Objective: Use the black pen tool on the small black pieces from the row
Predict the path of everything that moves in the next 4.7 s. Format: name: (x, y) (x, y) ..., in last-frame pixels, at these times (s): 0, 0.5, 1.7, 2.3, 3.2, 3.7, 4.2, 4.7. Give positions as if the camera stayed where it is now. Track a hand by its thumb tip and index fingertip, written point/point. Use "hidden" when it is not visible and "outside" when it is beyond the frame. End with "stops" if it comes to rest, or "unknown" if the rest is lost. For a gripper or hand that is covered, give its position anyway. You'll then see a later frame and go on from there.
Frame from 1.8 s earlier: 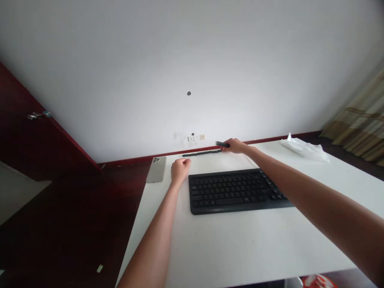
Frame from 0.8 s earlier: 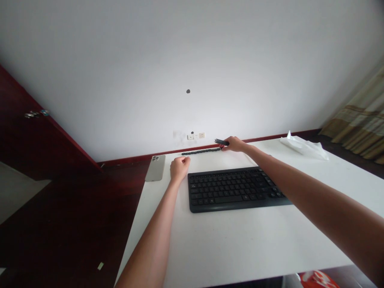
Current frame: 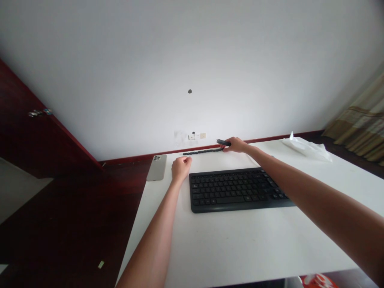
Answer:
black pen tool: (224, 142) (239, 129) (208, 162) (208, 162) (206, 164) (201, 165) (206, 172) (208, 165)
left hand: (189, 159)/(190, 166) (190, 159)/(190, 167) (185, 173)/(190, 177) (189, 176)/(193, 181) (187, 175)/(192, 181) (187, 177)/(190, 176) (197, 179)/(195, 181) (190, 179)/(193, 179)
right hand: (223, 151)/(222, 148) (230, 132)/(228, 135) (197, 168)/(195, 166) (198, 171)/(196, 168) (198, 175)/(196, 174) (194, 175)/(191, 176) (193, 172)/(198, 182) (196, 166)/(199, 173)

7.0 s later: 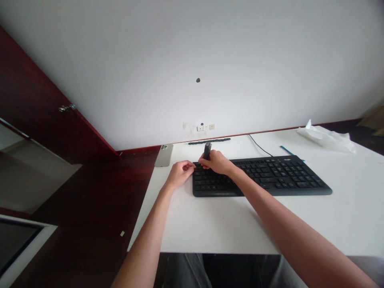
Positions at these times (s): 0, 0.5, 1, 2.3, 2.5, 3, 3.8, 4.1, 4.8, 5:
black pen tool: (207, 151) (204, 150) (199, 154) (200, 168) (199, 164) (200, 167) (205, 167) (209, 163) (220, 151) (222, 151)
left hand: (193, 168)/(195, 169) (193, 169)/(194, 167) (195, 169)/(196, 168) (194, 169)/(192, 167) (195, 169)/(197, 167) (199, 170)/(206, 160) (201, 169)/(206, 162) (200, 169)/(203, 164) (195, 167)/(194, 165) (190, 162)/(188, 162)
right hand: (201, 161)/(202, 166) (199, 161)/(202, 167) (195, 162)/(195, 166) (188, 163)/(191, 171) (188, 159)/(193, 170) (189, 161)/(198, 172) (193, 160)/(201, 171) (198, 155)/(206, 166) (215, 142)/(215, 151) (218, 141)/(217, 149)

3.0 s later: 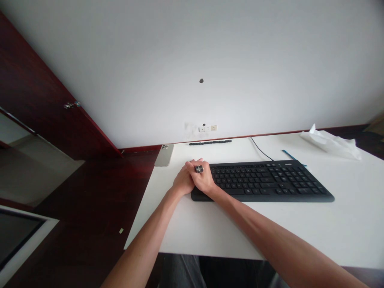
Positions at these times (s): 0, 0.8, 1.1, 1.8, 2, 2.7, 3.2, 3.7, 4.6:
black pen tool: (199, 169) (204, 169) (208, 165) (220, 153) (222, 153) (219, 153) stops
small black keycap: hidden hidden hidden (192, 166) (186, 163) (191, 150) (191, 151) (191, 146) (191, 146)
left hand: (198, 172)/(205, 162) (200, 170)/(205, 163) (199, 171)/(202, 165) (194, 168)/(194, 166) (189, 163)/(187, 163) (193, 150)/(190, 148) (189, 153)/(190, 150) (189, 150)/(191, 147) (189, 151)/(193, 147)
right hand: (187, 163)/(196, 174) (191, 162)/(199, 173) (197, 157)/(204, 168) (215, 144)/(215, 153) (218, 143)/(217, 152) (214, 143)/(212, 152) stops

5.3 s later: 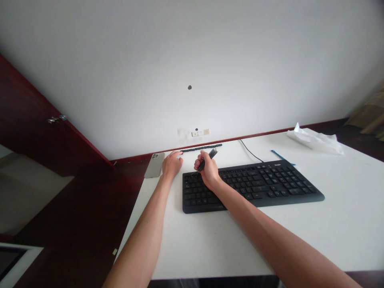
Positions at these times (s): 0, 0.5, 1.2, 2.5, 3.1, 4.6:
left hand: (180, 159)/(183, 153) (180, 158)/(182, 151) (181, 159)/(181, 146) (181, 159)/(185, 153) (183, 166)/(189, 167) (182, 178)/(188, 179)
right hand: (201, 150)/(201, 159) (201, 150)/(200, 159) (201, 150)/(201, 159) (201, 150)/(201, 159) (207, 145)/(209, 157) (193, 154)/(199, 164)

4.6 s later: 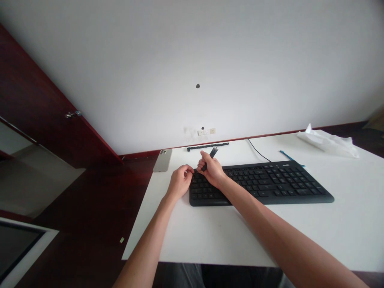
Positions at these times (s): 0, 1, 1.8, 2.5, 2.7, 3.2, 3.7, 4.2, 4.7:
black pen tool: (210, 158) (213, 156) (209, 156) (206, 161) (205, 163) (206, 168) (205, 167) (217, 158) (201, 176)
left hand: (189, 173)/(195, 174) (190, 178)/(196, 176) (191, 176)/(196, 176) (191, 178)/(195, 177) (197, 178)/(198, 176) (199, 176)/(206, 170) (199, 177)/(205, 170) (201, 179)/(201, 168) (194, 173)/(195, 174)
right hand: (201, 150)/(206, 161) (204, 149)/(211, 159) (199, 152)/(206, 159) (192, 161)/(202, 169) (192, 162)/(201, 172) (192, 166)/(200, 176) (193, 164)/(200, 175) (206, 151)/(209, 164) (195, 170)/(200, 175)

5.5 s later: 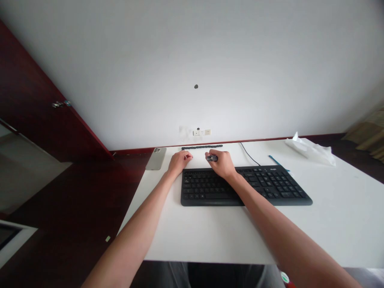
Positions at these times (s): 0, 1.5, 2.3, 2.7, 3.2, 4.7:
black pen tool: (212, 158) (189, 148) (188, 145) (214, 146) (220, 156) (213, 157)
left hand: (191, 157)/(192, 158) (177, 148)/(179, 148) (177, 148)/(179, 148) (178, 147)/(179, 149) (180, 148)/(182, 150) (191, 166)/(193, 176)
right hand: (208, 154)/(215, 162) (189, 151)/(189, 149) (186, 149)/(187, 147) (206, 146)/(206, 150) (212, 148)/(208, 163) (200, 163)/(202, 162)

